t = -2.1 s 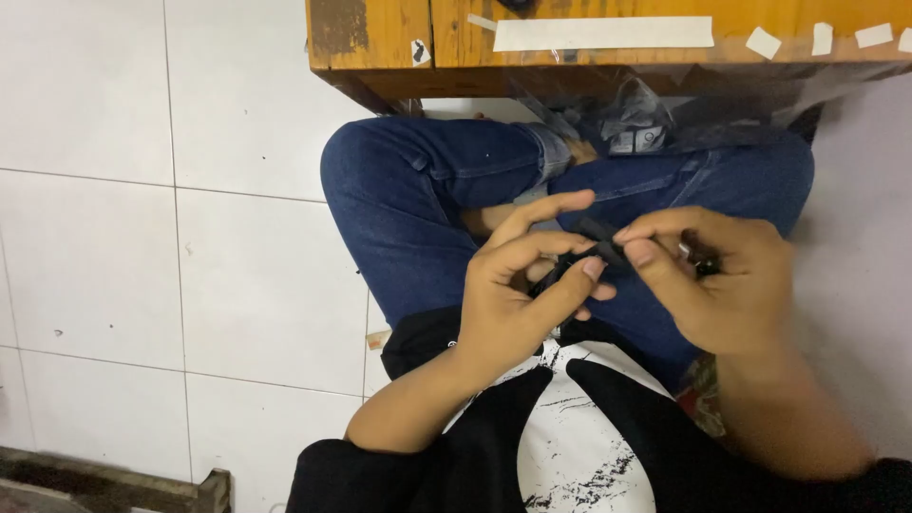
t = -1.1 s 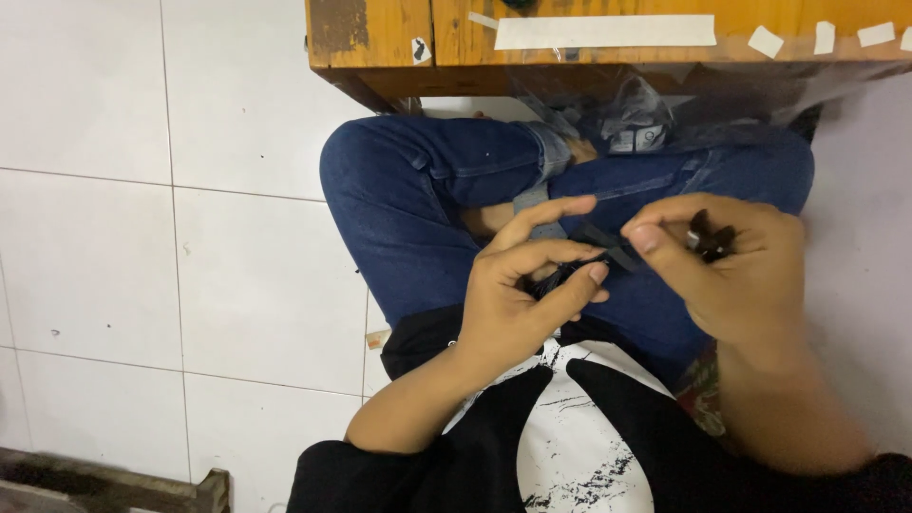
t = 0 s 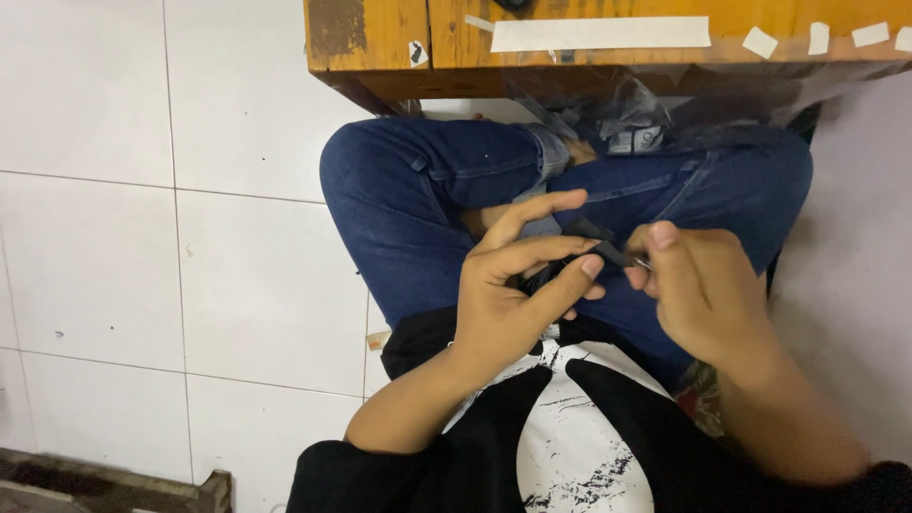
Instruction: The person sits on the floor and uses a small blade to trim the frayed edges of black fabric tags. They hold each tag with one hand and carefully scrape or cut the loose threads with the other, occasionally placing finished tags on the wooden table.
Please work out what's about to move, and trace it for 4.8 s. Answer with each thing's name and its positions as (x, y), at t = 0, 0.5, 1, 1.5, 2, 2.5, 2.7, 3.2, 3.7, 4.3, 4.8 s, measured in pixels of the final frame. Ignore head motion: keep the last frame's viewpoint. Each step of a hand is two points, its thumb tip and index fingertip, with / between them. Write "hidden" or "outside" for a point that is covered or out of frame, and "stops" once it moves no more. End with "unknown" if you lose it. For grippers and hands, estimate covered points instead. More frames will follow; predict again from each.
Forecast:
bundle of black fabric tags: (584, 251) (583, 248) (579, 249) (577, 247) (577, 242) (580, 242) (577, 241) (580, 249) (587, 258) (580, 276) (572, 275)
black metal thread snips: (644, 265) (634, 261) (652, 245) (635, 256) (679, 280) (636, 339) (637, 335) (702, 272) (682, 268) (635, 258) (626, 259)
left hand: (595, 267)/(599, 251) (594, 266)/(597, 250) (588, 264)/(589, 249) (586, 259)/(583, 248) (582, 262)/(585, 244) (566, 254)/(575, 216) (573, 260)/(565, 213) (574, 258)/(572, 234) (600, 272)/(600, 258) (589, 265)/(590, 254) (572, 258)/(566, 267)
right hand: (661, 224)/(629, 286) (637, 231)/(631, 289) (682, 211)/(641, 278) (656, 223)/(633, 285) (591, 293)/(615, 250) (615, 281)/(588, 283) (615, 274)/(589, 277) (618, 268)/(632, 235) (606, 249)/(604, 243) (653, 228)/(630, 280) (651, 228)/(612, 288)

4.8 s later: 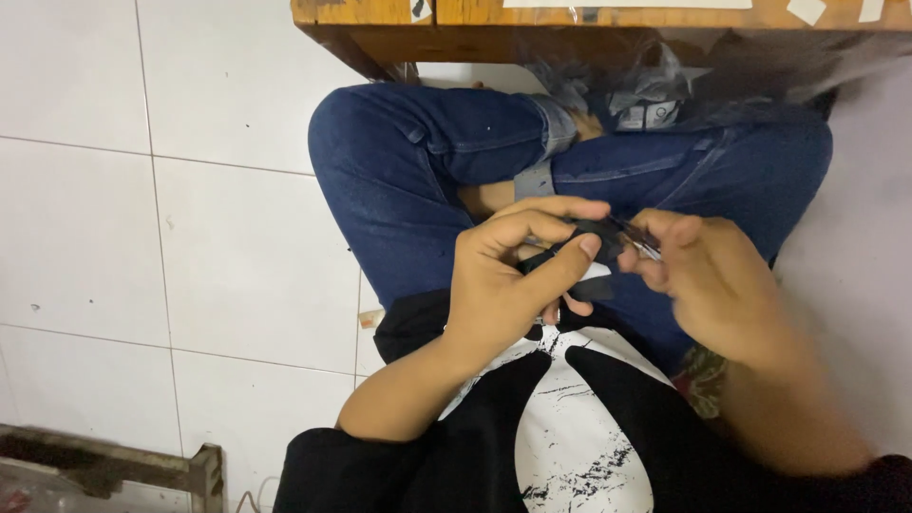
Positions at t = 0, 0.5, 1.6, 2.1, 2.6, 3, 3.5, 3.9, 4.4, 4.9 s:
bundle of black fabric tags: (591, 264) (583, 274) (594, 273) (599, 278) (598, 291) (601, 296) stops
black metal thread snips: (644, 245) (633, 251) (631, 260) (634, 263) (640, 272) (644, 280) stops
left hand: (592, 245)/(584, 254) (597, 251)/(586, 251) (600, 247)/(569, 264) (605, 258)/(581, 268) (608, 268)/(584, 274) (608, 272)/(583, 282) (614, 272)/(588, 287) (618, 276)/(595, 287) stops
right hand: (678, 213)/(625, 275) (643, 251)/(644, 307) (644, 256)/(648, 311) (648, 257)/(665, 318) (655, 269)/(671, 327) (660, 276)/(685, 331) (664, 278)/(684, 332) (663, 281)/(679, 334) (655, 279)/(673, 332) (653, 280)/(656, 332)

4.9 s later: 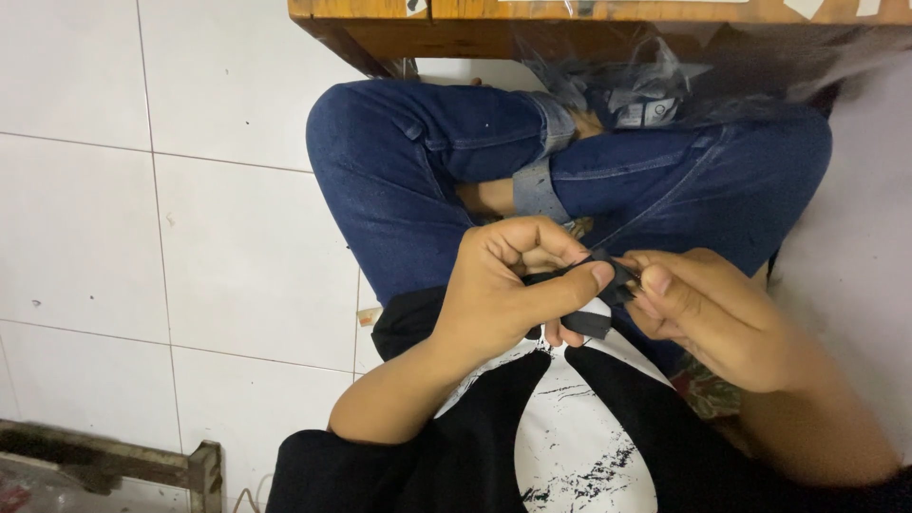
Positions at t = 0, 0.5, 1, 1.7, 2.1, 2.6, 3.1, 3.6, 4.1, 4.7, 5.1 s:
bundle of black fabric tags: (596, 295) (596, 294) (597, 291) (600, 290) (600, 290) (600, 289) (601, 289) (602, 289) (602, 286) (590, 269) (583, 233)
black metal thread snips: (633, 276) (629, 272) (626, 270) (628, 269) (628, 267) (628, 267) (628, 265) (627, 265) (625, 263) (690, 235) (624, 217)
left hand: (606, 273)/(583, 280) (608, 272)/(584, 278) (609, 274)/(586, 276) (607, 271)/(596, 271) (609, 270)/(598, 270) (609, 272)/(599, 269) (610, 270)/(603, 266) (611, 272)/(607, 267) (611, 266)/(608, 264) (595, 241)/(598, 248) (588, 213)/(589, 196)
right hand: (645, 274)/(648, 326) (642, 267)/(657, 327) (638, 266)/(646, 322) (638, 263)/(640, 320) (636, 263)/(640, 319) (638, 265)/(629, 320) (636, 260)/(632, 317) (635, 261)/(627, 317) (634, 257)/(647, 311) (737, 206)/(669, 268) (655, 205)/(613, 254)

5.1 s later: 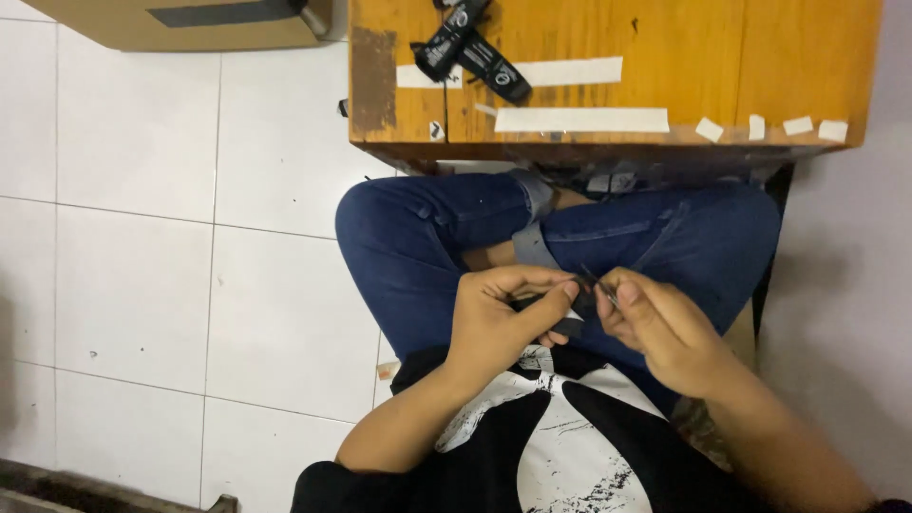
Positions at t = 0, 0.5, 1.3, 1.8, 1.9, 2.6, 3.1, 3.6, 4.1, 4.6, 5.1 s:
bundle of black fabric tags: (570, 306) (560, 272) (538, 247) (553, 249) (556, 258) (582, 275) (593, 278) (596, 288) (565, 292) (574, 294) (542, 293)
black metal thread snips: (604, 291) (589, 267) (570, 243) (633, 212) (656, 223) (701, 294) (709, 285) (695, 267) (677, 261) (645, 268) (628, 259)
left hand: (573, 292)/(575, 278) (561, 251)/(566, 241) (543, 222)/(549, 216) (545, 236)/(555, 211) (553, 242)/(564, 209) (578, 275)/(564, 201) (597, 285)/(584, 232) (610, 296)/(614, 258) (602, 285)/(604, 291) (606, 298)/(608, 288) (576, 292)/(572, 274)
right hand: (627, 283)/(598, 319) (607, 253)/(584, 304) (585, 225)/(575, 290) (631, 227)/(587, 220) (603, 242)/(595, 200) (615, 290)/(628, 263) (613, 260)/(623, 257) (610, 273)/(621, 266) (698, 235)/(671, 305) (661, 244)/(688, 320) (649, 233)/(701, 319)

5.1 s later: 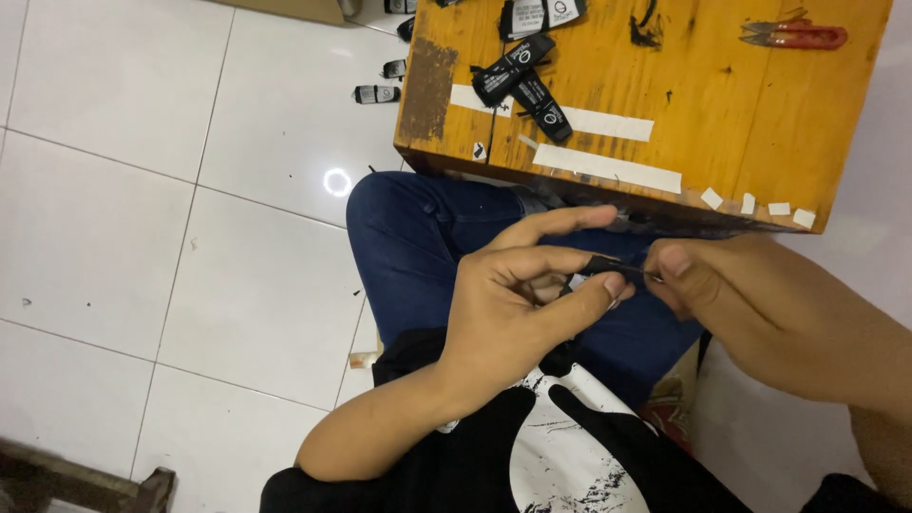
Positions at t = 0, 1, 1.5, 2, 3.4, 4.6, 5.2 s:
bundle of black fabric tags: (590, 281) (592, 283) (601, 284) (600, 286) (607, 291) (617, 295) (609, 292)
black metal thread snips: (640, 272) (632, 269) (633, 271) (630, 273) (629, 274) (628, 274) (688, 257)
left hand: (618, 282)/(617, 269) (610, 275)/(608, 275) (616, 281)/(616, 277) (615, 283)/(613, 282) (621, 284)/(619, 284) (633, 292)/(633, 288) (620, 296)/(618, 278)
right hand: (663, 252)/(689, 327) (646, 254)/(675, 323) (646, 258)/(678, 324) (640, 259)/(678, 325) (645, 262)/(676, 322) (646, 262)/(666, 324) (626, 277)/(623, 251)

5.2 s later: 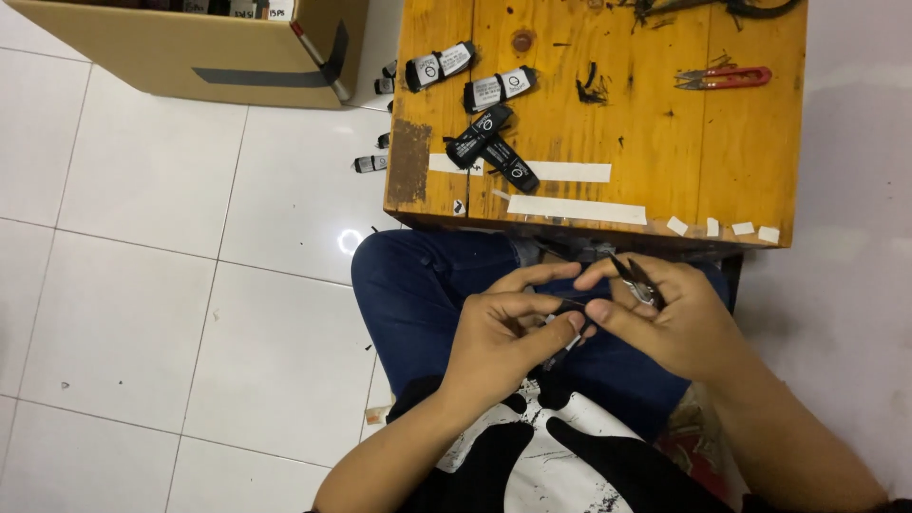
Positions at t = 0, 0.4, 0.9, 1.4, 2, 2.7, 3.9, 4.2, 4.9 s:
bundle of black fabric tags: (570, 322) (571, 326) (562, 318) (570, 323) (577, 327) (574, 309) (581, 314) (585, 304) (589, 69)
black metal thread snips: (638, 284) (638, 275) (631, 298) (593, 307) (594, 310) (660, 338) (645, 342) (661, 321) (665, 77)
left hand: (579, 325)/(577, 309) (594, 324)/(594, 311) (569, 307)/(573, 311) (576, 317)/(585, 321) (584, 320)/(590, 320) (588, 320)/(591, 285) (584, 316)/(573, 296) (589, 311)/(580, 297) (609, 48)/(605, 42)
right hand: (587, 307)/(582, 284) (590, 287)/(583, 283) (638, 277)/(635, 331) (597, 298)/(613, 351) (600, 296)/(628, 347) (591, 325)/(588, 317) (604, 302)/(593, 303) (610, 298)/(612, 277) (687, 60)/(644, 89)

